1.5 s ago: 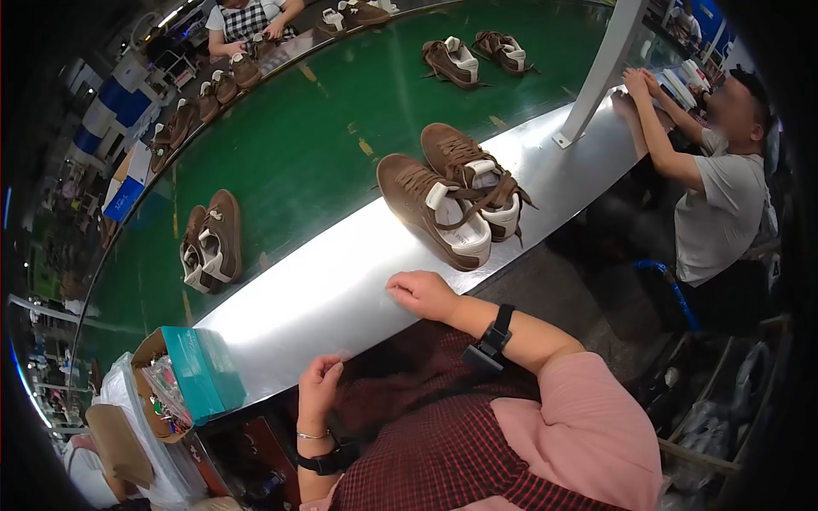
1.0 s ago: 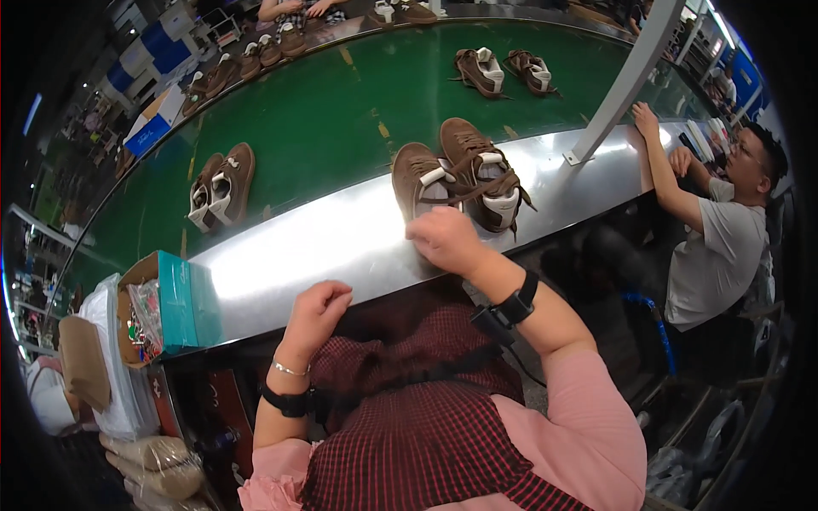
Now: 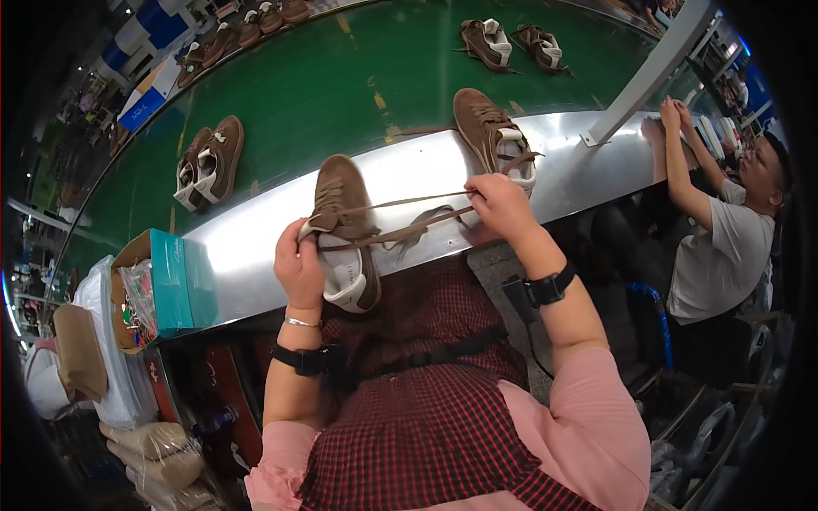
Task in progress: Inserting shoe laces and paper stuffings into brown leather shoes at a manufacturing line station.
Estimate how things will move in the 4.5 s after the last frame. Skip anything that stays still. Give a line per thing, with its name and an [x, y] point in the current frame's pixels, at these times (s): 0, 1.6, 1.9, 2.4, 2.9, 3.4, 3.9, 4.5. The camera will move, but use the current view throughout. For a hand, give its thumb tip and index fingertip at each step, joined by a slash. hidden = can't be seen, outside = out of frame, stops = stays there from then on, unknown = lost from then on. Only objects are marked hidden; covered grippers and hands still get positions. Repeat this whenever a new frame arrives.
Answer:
brown leather sneaker: [343, 233] [296, 227] [291, 231] [281, 227] [286, 221] [275, 218] [281, 216] [290, 213]
flat brown shoelace: [403, 220] [333, 226] [333, 243] [366, 253] [389, 208] [370, 251] [369, 260] [381, 251]
white paper stuffing: hidden [306, 236] [303, 235] [294, 234] [304, 230] hidden hidden [329, 215]
left hand: [311, 240]/[305, 224] [273, 219]/[267, 212] [285, 234]/[279, 219] [309, 280]/[310, 271] [346, 246]/[335, 237] [348, 273]/[343, 261] [346, 272]/[340, 270] [338, 268]/[332, 263]
right hand: [469, 200]/[466, 191] [359, 249]/[347, 242] [374, 296]/[360, 292] [409, 249]/[400, 244] [416, 194]/[414, 181] [302, 224]/[296, 209] [309, 239]/[322, 214] [327, 198]/[331, 184]

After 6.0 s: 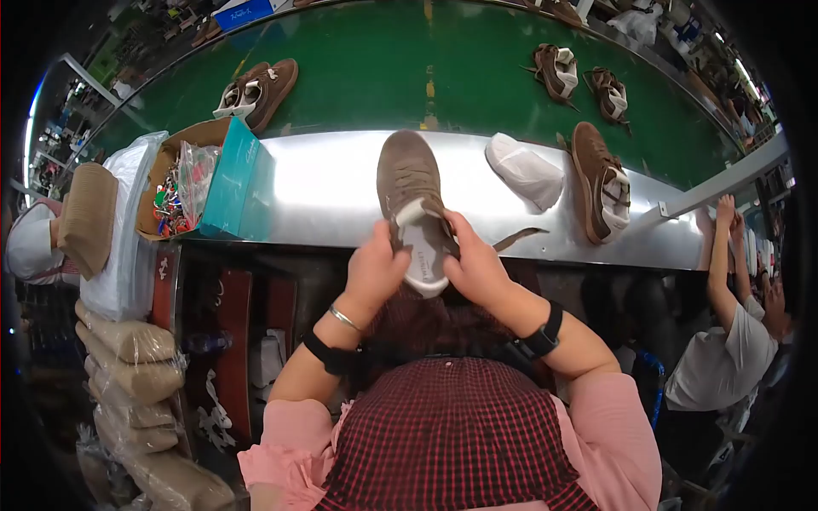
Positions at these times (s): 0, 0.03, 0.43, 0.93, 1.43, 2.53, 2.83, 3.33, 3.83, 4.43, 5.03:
brown leather sneaker: [414, 210] [416, 215] [419, 286] [475, 278] [463, 270] [459, 269] [454, 271] [455, 262] [455, 271] [463, 271] [464, 274]
flat brown shoelace: [492, 240] [499, 245] [506, 297] [426, 334] [446, 316] [464, 279] [459, 286] [463, 273] [462, 276] [481, 319] [457, 296]
left hand: [407, 249]/[385, 233] [412, 259]/[391, 245] [418, 338]/[418, 333] [374, 370]/[369, 360] [360, 333]/[357, 336] [449, 273]/[449, 240] [405, 329]/[404, 315] [451, 307]/[457, 290] [448, 286]/[455, 276] [477, 232]/[483, 212] [476, 235]/[481, 215]
right hand: [447, 261]/[445, 211] [454, 271]/[450, 223] [479, 326]/[468, 304] [527, 322]/[522, 317] [530, 299]/[531, 290] [468, 271]/[484, 243] [504, 329]/[506, 309] [473, 305]/[472, 294] [474, 297]/[478, 291] [485, 304]/[489, 304] [489, 328]/[493, 318]

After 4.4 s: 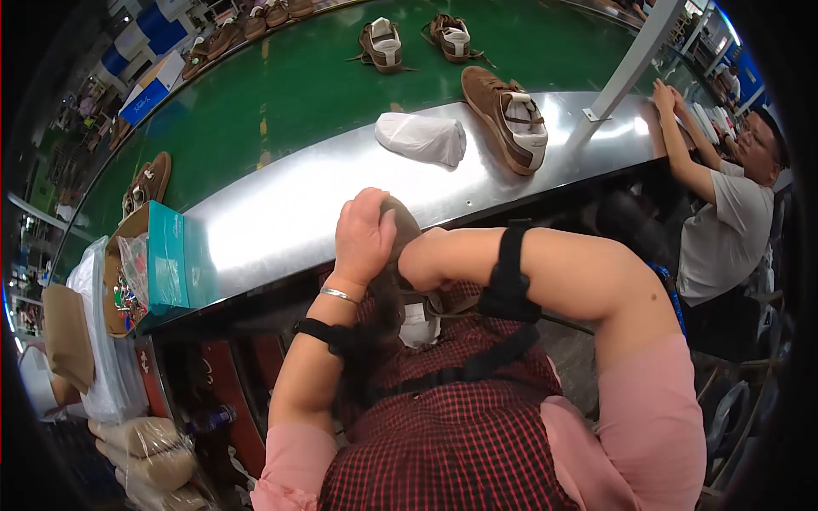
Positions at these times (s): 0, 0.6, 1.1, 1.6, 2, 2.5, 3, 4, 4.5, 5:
brown leather sneaker: [400, 262] [400, 264] [402, 268] [399, 269] [395, 273] [396, 273] [391, 278] [379, 278] stops
flat brown shoelace: [435, 301] [400, 289] [418, 289] [418, 281] [430, 269] [454, 263] [421, 281] [399, 290] [393, 297] [393, 303]
left hand: [389, 217]/[386, 195] [389, 220]/[385, 198] [386, 217]/[381, 196] [381, 213]/[375, 195] [379, 214]/[370, 197] [378, 215]/[370, 196] [361, 222]/[349, 206] [353, 228]/[343, 219] [352, 230]/[343, 219] [354, 226]/[345, 211]
right hand: [432, 285]/[438, 283] [445, 308]/[447, 296] [436, 283]/[430, 285] [415, 263]/[425, 257] [447, 228]/[434, 238] [593, 140]/[587, 185] [424, 294]/[425, 273] [386, 299]/[379, 281] [393, 313]/[404, 306] [404, 324]/[431, 320]

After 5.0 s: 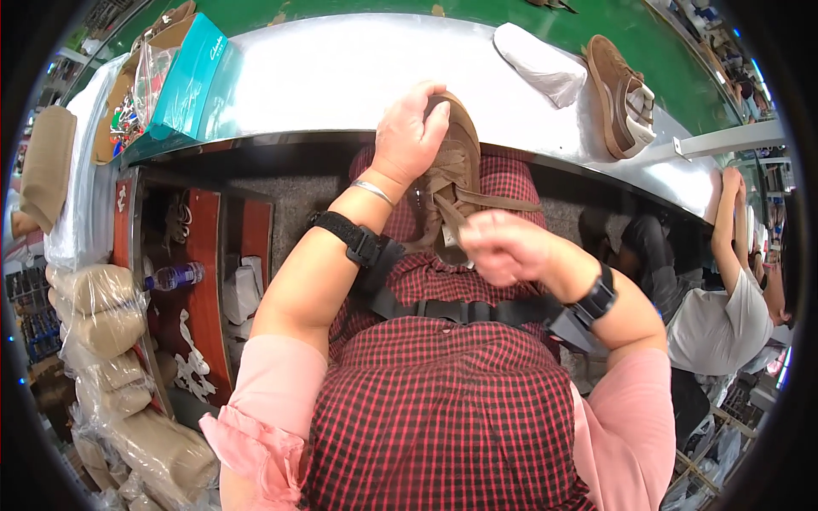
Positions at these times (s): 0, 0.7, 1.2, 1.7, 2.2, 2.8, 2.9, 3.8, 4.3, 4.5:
brown leather sneaker: [447, 175] [453, 180] [455, 173] [451, 174] [451, 174] [451, 174] [451, 174] [437, 168] [439, 170] [445, 155]
flat brown shoelace: [454, 208] [493, 204] [474, 202] [518, 221] [475, 187] [572, 241] [579, 245] [330, 201] [396, 217] [455, 180]
left hand: [445, 108]/[440, 88] [431, 136]/[425, 106] [451, 241]/[461, 226] [452, 242]/[451, 227] [112, 180]/[119, 191] [481, 221]/[496, 150] [553, 285]/[585, 165] unknown
right hand: [465, 236]/[494, 244] [597, 207]/[606, 176] [500, 217]/[500, 209] [580, 236]/[574, 201] [658, 210]/[656, 215] [655, 274]/[633, 237] [601, 309]/[594, 241] [477, 217]/[466, 189] [477, 213]/[474, 204] [473, 218]/[472, 208]

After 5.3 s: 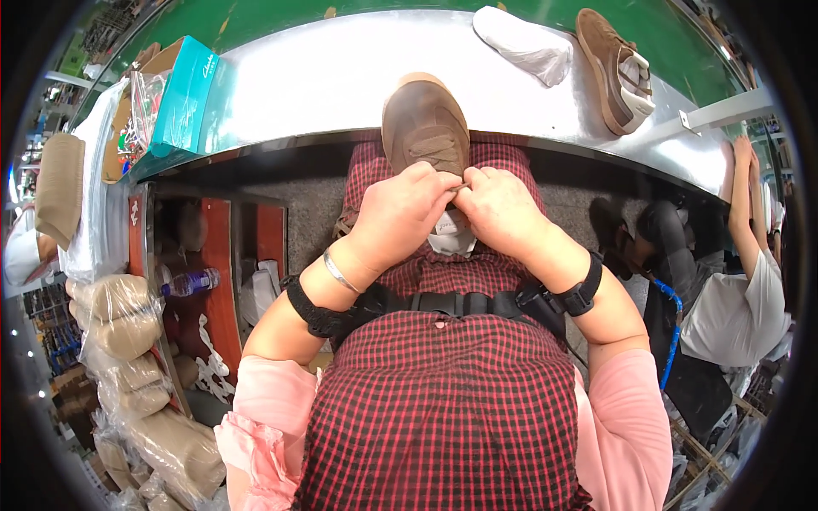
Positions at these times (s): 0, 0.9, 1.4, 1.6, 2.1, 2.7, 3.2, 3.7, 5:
flat brown shoelace: [447, 172] [444, 172] [452, 166] [455, 162] [453, 159] [454, 158] [453, 157] [451, 167] [460, 194]
left hand: [446, 195]/[452, 179] [434, 189]/[439, 182] [429, 194]/[437, 189] [432, 191]/[437, 187] [437, 177]/[436, 177] [435, 173]/[434, 176] [440, 171]/[435, 173] [443, 179]/[451, 172] [445, 197]/[463, 168]
right hand: [462, 207]/[464, 197] [461, 207]/[461, 196] [464, 210]/[463, 200] [463, 207]/[461, 196] [462, 197]/[463, 186] [465, 197]/[463, 182] [463, 195]/[464, 185] [467, 197]/[463, 185] [475, 212]/[484, 203]

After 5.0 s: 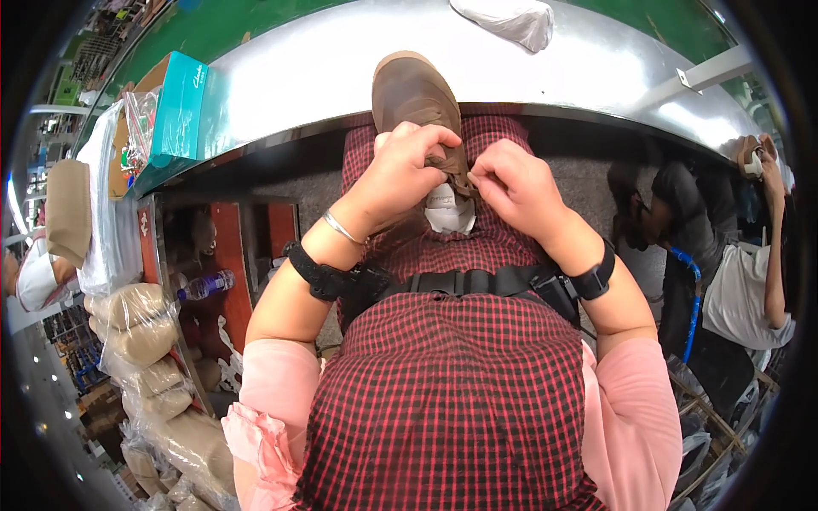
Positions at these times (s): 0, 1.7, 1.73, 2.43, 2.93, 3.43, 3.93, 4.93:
flat brown shoelace: [454, 169] [421, 162] [420, 162] [421, 165] [384, 194] [437, 225] [467, 196] [450, 175]
left hand: [439, 174]/[454, 143] [376, 184]/[372, 177] [380, 188]/[375, 180] [386, 187]/[384, 194] [307, 254]/[311, 278] [396, 285]/[390, 270] [422, 222]/[423, 183] [425, 210]/[413, 201]
right hand: [470, 185]/[478, 175] [467, 174]/[464, 159] [469, 173]/[466, 159] [470, 177]/[467, 174] [472, 181]/[474, 170] [474, 211]/[463, 195] [514, 230]/[497, 209] [471, 207]/[463, 201]

